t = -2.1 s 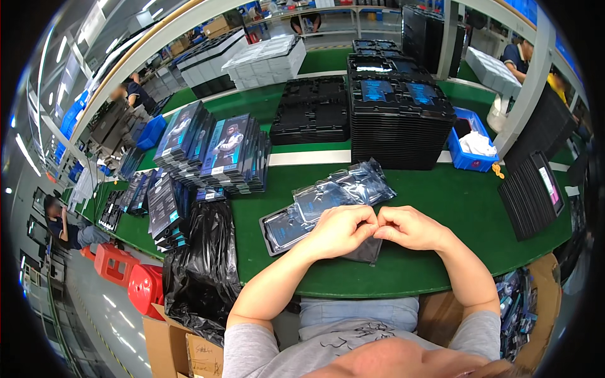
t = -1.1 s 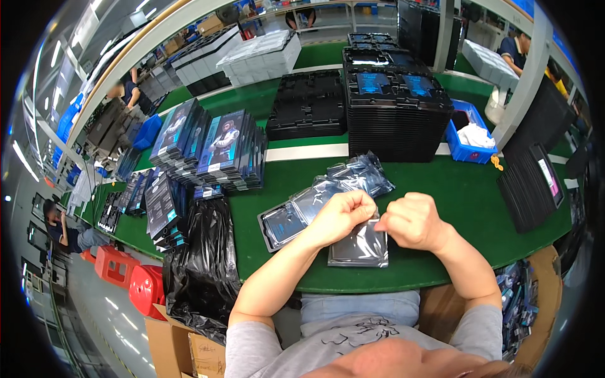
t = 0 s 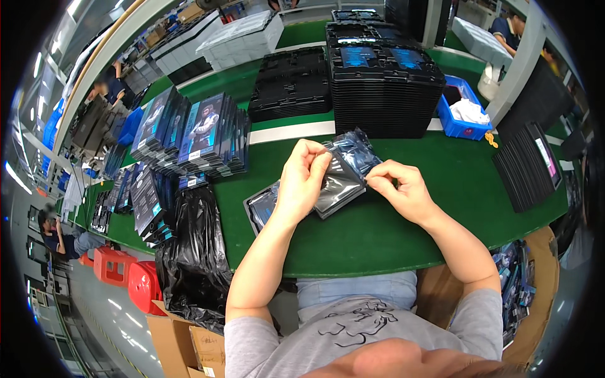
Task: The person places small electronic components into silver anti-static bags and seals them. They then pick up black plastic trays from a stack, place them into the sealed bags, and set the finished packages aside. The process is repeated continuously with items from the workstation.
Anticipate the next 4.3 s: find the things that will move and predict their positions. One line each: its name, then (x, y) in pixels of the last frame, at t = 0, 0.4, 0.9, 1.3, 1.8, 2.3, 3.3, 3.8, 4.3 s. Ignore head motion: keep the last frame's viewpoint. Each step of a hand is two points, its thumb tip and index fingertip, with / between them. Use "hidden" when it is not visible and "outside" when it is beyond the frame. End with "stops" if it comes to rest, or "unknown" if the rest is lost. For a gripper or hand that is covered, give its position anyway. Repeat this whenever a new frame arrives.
silver anti-static bag: (335, 185) (347, 187) (342, 193) (350, 199) (355, 200) (356, 206) (363, 207) (360, 211) (364, 212)
black and blue SSD: (335, 186) (348, 189) (383, 153) (378, 23) hidden hidden hidden hidden hidden
large black molded tray: (292, 75) (292, 75) (292, 75) (292, 75) (292, 75) (292, 75) (272, 59) (367, 57) (374, 54)
left hand: (326, 154)/(324, 155) (348, 172)/(343, 169) (342, 168)/(336, 166) (359, 184)/(354, 179) (364, 193)/(358, 187) (370, 194)/(365, 189) (375, 195)/(368, 191) (373, 197)/(369, 192) (373, 202)/(369, 197)
right hand: (370, 183)/(370, 180) (364, 191)/(372, 187) (403, 141)/(404, 145) (362, 5)/(371, 1) (335, 13)/(342, 11) (312, 34)/(311, 29) (314, 60)/(305, 51) (428, 74)/(415, 53) (418, 72)/(415, 62)

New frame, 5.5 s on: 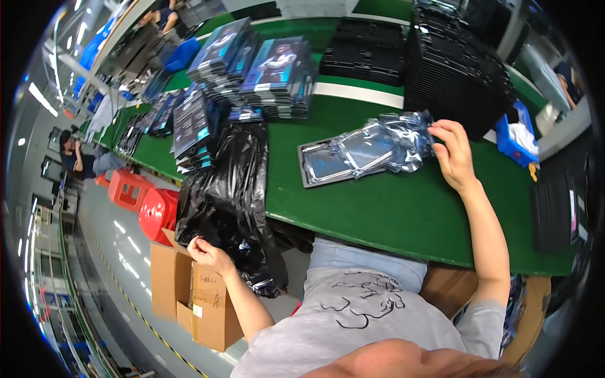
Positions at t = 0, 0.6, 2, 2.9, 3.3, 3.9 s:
silver anti-static bag: (367, 148) (370, 147) (407, 161) (392, 179) (396, 184) (395, 186)
black and blue SSD: (366, 149) (369, 148) (407, 162) (393, 181) (397, 185) (396, 186)
left hand: (197, 237)/(191, 234) (352, 131)/(354, 117) (411, 144)/(405, 140) (404, 166)/(402, 164) (407, 171)/(402, 169) (409, 158)/(403, 161)
right hand: (434, 143)/(434, 130) (410, 172)/(410, 159) (409, 178)/(413, 154) (408, 177)/(416, 174) (407, 182)/(418, 181) (420, 178)/(425, 181)

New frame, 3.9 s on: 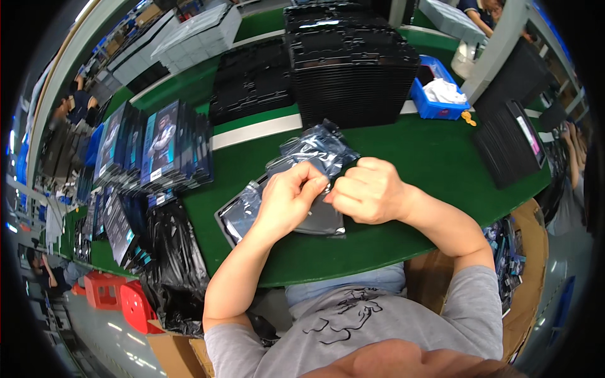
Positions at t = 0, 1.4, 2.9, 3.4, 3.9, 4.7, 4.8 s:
silver anti-static bag: (320, 215) (312, 183) (314, 201) (313, 200) (247, 155) (245, 189) (243, 200)
black and blue SSD: (319, 217) (313, 186) (373, 36) (378, 34) (374, 38) stops
SSD in silver anti-static bag: hidden hidden hidden hidden (300, 175) (339, 161) (345, 165)
silver anti-static bag: hidden hidden hidden hidden (319, 150) (325, 124) (340, 114)
black and blue SSD: hidden hidden hidden hidden hidden (324, 126) (340, 117)
left hand: (322, 180)/(318, 186) (305, 163)/(297, 161) (319, 174)/(313, 174) (316, 173)/(311, 172) (205, 136)/(213, 141) (232, 135)/(229, 161) (244, 152)/(234, 169)
right hand: (339, 199)/(346, 199) (325, 186)/(329, 179) (390, 46)/(394, 40) (382, 43)/(396, 45) (336, 127)/(339, 123) (347, 131)/(343, 122) (356, 120)/(353, 113)

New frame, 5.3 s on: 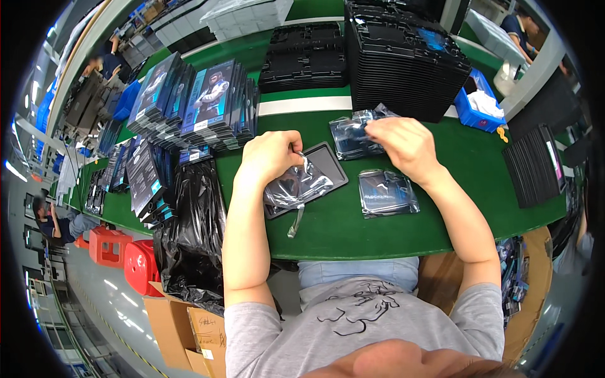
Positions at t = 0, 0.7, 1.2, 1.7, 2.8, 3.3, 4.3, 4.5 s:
silver anti-static bag: (287, 185) (258, 175) (244, 164) (269, 174) (285, 183) (288, 187) (319, 185) (311, 180)
small black tray with pink label: (308, 180) (300, 200) (492, 152) (561, 160) (553, 147) (553, 147) (553, 153) (553, 153)
silver anti-static bag: (308, 181) (282, 143) (272, 144) (304, 145) (326, 161) (326, 165) (340, 154) (300, 185)
silver anti-static bag: (371, 128) (369, 136) (369, 136) (369, 136) (369, 136) (369, 136) (369, 136) (356, 151)
black and blue SSD: (369, 130) (366, 138) (366, 138) (366, 138) (366, 138) (366, 138) (366, 138) (355, 153)
left hand: (299, 163)/(293, 152) (262, 113)/(257, 113) (242, 106)/(240, 107) (275, 114)/(270, 115) (300, 129)/(294, 127) (304, 132)/(298, 131) (325, 128)/(321, 126) (317, 130)/(308, 120)
right hand: (378, 137)/(373, 128) (351, 209)/(354, 203) (502, 205)/(509, 205) (561, 196)/(564, 197) (554, 157)/(559, 147) (553, 159)/(556, 147) (351, 183)/(349, 135) (369, 145)/(366, 119)

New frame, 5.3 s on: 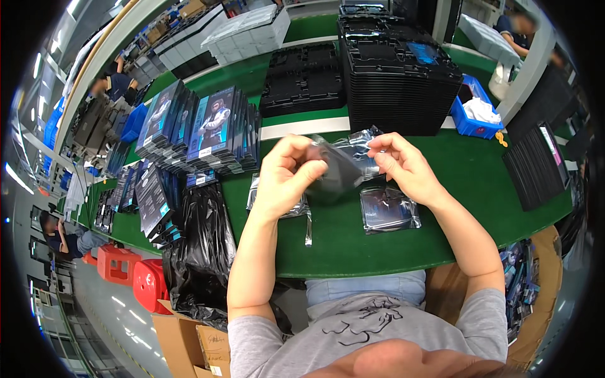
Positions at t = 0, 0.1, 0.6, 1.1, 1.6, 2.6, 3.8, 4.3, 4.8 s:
silver anti-static bag: (333, 172) (338, 193) (343, 212) (344, 214) (347, 218) (328, 184) (347, 191) (347, 191) (338, 188)
black and blue SSD: (333, 174) (338, 195) (343, 217) (344, 218) (347, 222) (327, 185) (348, 194) (352, 191) (408, 51)
left hand: (329, 169)/(320, 159) (340, 182)/(337, 168) (353, 209)/(353, 196) (357, 201)/(354, 197) (363, 204)/(359, 202) (313, 144)/(316, 151) (344, 169)/(339, 167) (344, 170)/(338, 168) (336, 164)/(331, 163)
right hand: (376, 154)/(371, 148) (377, 158)/(372, 158) (361, 210)/(373, 201) (362, 207)/(371, 199) (367, 210)/(376, 208) (360, 237)/(374, 228) (363, 196)/(366, 193) (368, 195)/(371, 189) (408, 27)/(408, 24)

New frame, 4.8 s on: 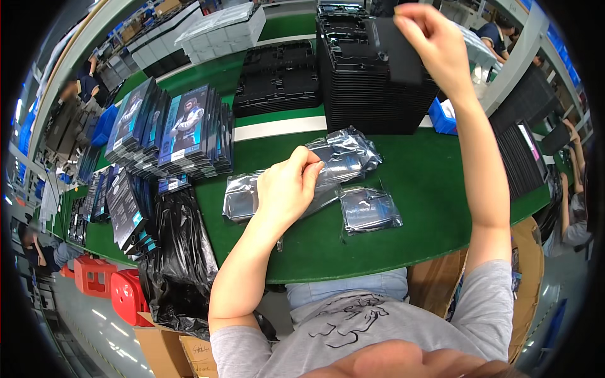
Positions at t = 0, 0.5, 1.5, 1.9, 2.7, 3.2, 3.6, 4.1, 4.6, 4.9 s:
SSD in silver anti-static bag: (370, 209) (370, 209) (370, 209) (370, 209) (370, 209) (385, 192) (379, 161) (345, 206) (343, 222) (344, 225)
silver anti-static bag: (320, 189) (317, 194) (319, 194) (319, 194) (276, 156) (278, 168) (281, 177) stops
black and blue SSD: (395, 51) (362, 48) (350, 43) (348, 42) (358, 49) stops
left hand: (317, 165)/(311, 163) (318, 165)/(311, 163) (321, 166)/(314, 164) (321, 167)/(314, 164) (265, 137)/(262, 130) (316, 167)/(316, 150) (342, 173)/(345, 188) (340, 186)/(337, 173) (348, 197)/(343, 195) (350, 202)/(346, 200)
right hand: (397, 27)/(397, 24) (342, 20)/(354, 16) (349, 56)/(364, 52) (348, 53)/(360, 39) (374, 182)/(385, 171) (394, 157)/(398, 151) (406, 157)/(414, 146) (367, 177)/(368, 164) (353, 209)/(361, 197) (355, 211)/(365, 203)

